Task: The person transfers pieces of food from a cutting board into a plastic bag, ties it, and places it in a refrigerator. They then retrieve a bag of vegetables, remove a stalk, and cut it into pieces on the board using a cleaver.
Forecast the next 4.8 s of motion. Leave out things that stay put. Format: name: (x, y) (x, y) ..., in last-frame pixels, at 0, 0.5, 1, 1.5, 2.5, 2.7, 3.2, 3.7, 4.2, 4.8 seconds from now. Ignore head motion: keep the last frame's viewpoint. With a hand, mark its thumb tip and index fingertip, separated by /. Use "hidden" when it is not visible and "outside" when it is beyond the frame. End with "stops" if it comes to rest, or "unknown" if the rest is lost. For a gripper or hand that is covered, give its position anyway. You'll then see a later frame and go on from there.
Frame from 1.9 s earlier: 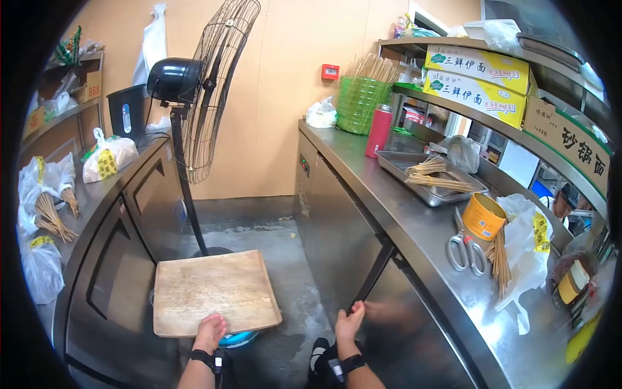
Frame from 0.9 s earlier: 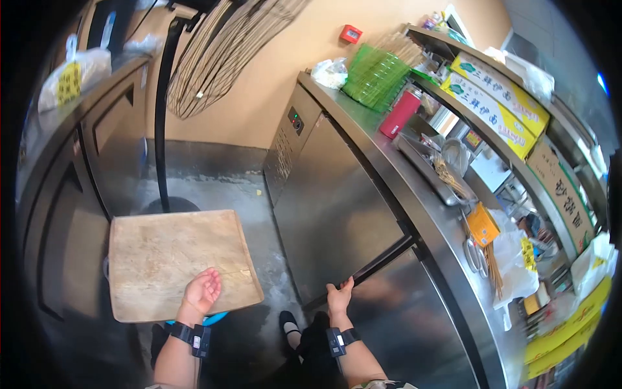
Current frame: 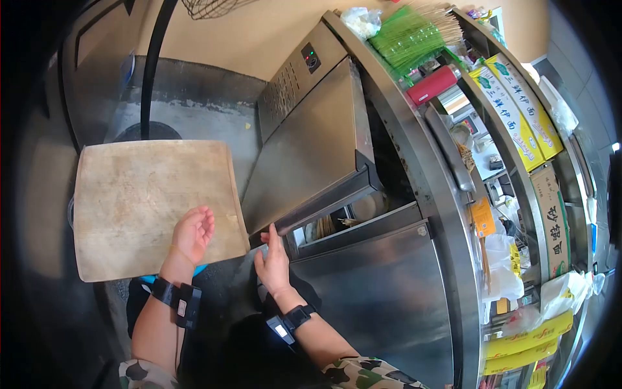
stainless steel refrigerator door: (311, 156) (315, 162) (312, 163) (315, 161) (317, 147) (319, 139) (317, 141) stops
left hand: (202, 213)/(204, 207) (227, 218)/(230, 213) (251, 230)/(256, 227) (253, 232)/(259, 228) (247, 237)/(253, 233) (243, 237)/(248, 233) (249, 234)/(254, 232) (242, 237)/(248, 235) stops

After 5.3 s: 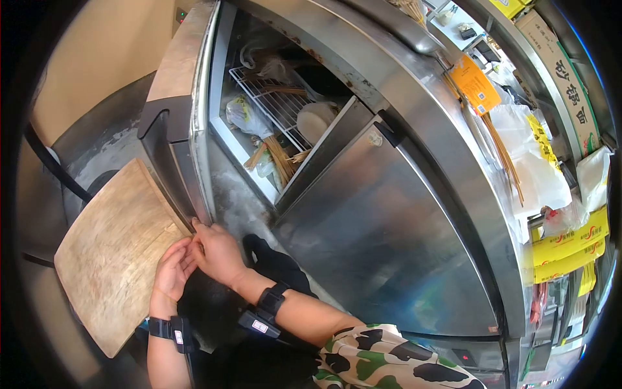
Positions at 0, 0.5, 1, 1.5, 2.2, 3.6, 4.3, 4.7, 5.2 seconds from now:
stainless steel refrigerator door: (181, 102) (193, 99) (199, 97) (210, 94) (215, 91) (199, 127) (189, 120) (172, 115) (169, 113)
left hand: (182, 248)/(189, 239) (179, 248)/(186, 239) (179, 248)/(186, 240) (177, 249)/(184, 239) (177, 250)/(183, 240) (182, 259)/(179, 241) (206, 161)/(236, 131) (148, 165)/(152, 173) (147, 151)/(154, 165)
right hand: (197, 244)/(195, 219) (197, 244)/(195, 219) (196, 245)/(195, 220) (196, 245)/(195, 220) (196, 245)/(193, 224) (218, 189)/(216, 167) (248, 177)/(258, 175) (259, 170)/(260, 172) (265, 160)/(264, 163)

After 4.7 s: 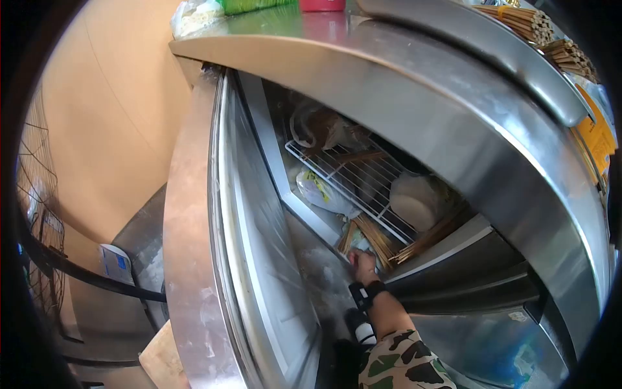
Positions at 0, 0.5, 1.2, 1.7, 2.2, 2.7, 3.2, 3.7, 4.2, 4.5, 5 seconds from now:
stainless steel refrigerator door: (233, 243) (228, 245) (225, 253) (238, 254) (258, 207) (329, 182) stops
plastic bag of green vegetable stalks: (358, 243) (356, 242) (355, 255) (353, 276) (389, 352) outside outside outside outside stops
right hand: (352, 250)/(354, 252) (356, 237)/(356, 240) (347, 278)/(349, 276) (351, 292)/(348, 290) (410, 370)/(393, 366) unknown

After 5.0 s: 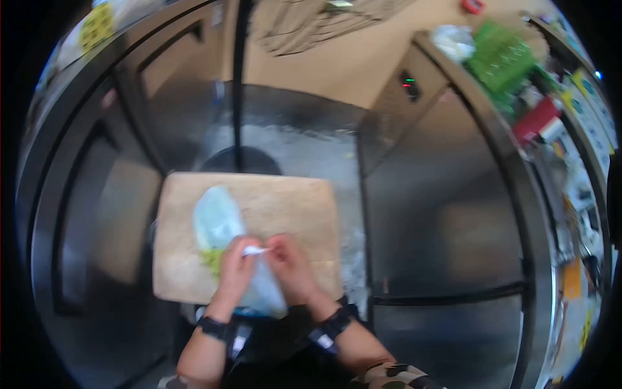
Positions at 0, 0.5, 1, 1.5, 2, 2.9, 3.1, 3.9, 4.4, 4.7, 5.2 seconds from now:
plastic bag of green vegetable stalks: (228, 238) (265, 243) (260, 235) (268, 244) (185, 266) (208, 266) (228, 256) (198, 245) (189, 251) (182, 243) (183, 248)
short peeled green stalk piece: hidden hidden hidden hidden hidden hidden hidden (194, 244) (181, 245) (170, 239) (184, 252)
left hand: (251, 254)/(255, 244) (255, 256)/(259, 250) (208, 230)/(206, 219) (168, 231)/(169, 220) (160, 236)/(166, 224) (195, 259)/(173, 241) (245, 291)/(248, 259) (200, 249)/(197, 234) (186, 251)/(175, 237) (172, 247)/(165, 233) (168, 240)/(169, 236)
right hand: (264, 252)/(267, 247) (271, 255)/(275, 255) (263, 250)/(264, 250) (336, 224)/(325, 221) (234, 255)/(235, 253) (263, 271)/(258, 250) (280, 262)/(282, 240) (243, 264)/(244, 242) (231, 287)/(234, 259) (217, 287)/(219, 256) (231, 285)/(226, 270)

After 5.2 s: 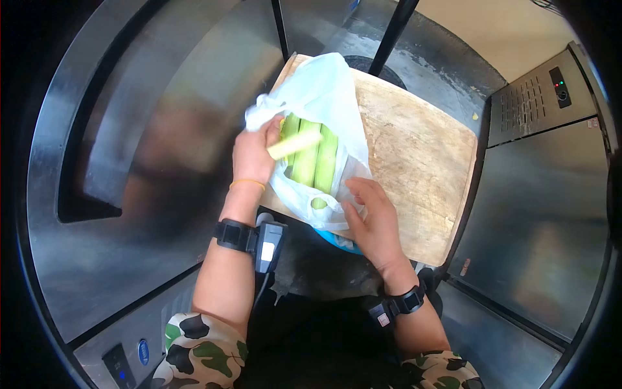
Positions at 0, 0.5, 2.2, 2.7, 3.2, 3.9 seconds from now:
plastic bag of green vegetable stalks: (313, 136) (348, 164) stops
short peeled green stalk piece: (294, 144) (337, 170) hidden hidden hidden (395, 186)
left hand: (277, 122)/(278, 120) (328, 166)/(324, 153) unknown

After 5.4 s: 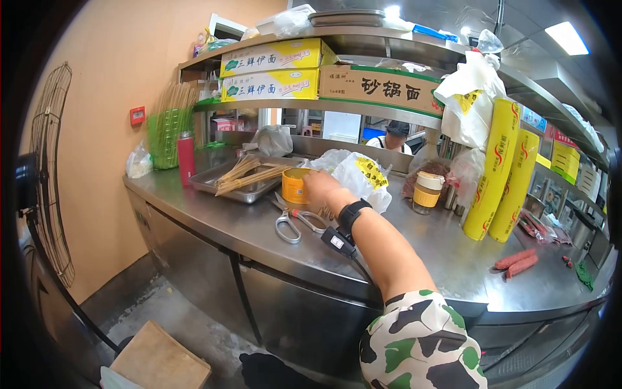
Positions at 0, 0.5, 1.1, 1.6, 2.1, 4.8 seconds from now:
grey-handled scissors: (294, 220) (289, 224) (317, 222) (289, 219) (291, 225) (291, 225)
white plastic bag with yellow label: hidden (350, 176) (350, 176) (350, 176) (350, 176) (375, 202)

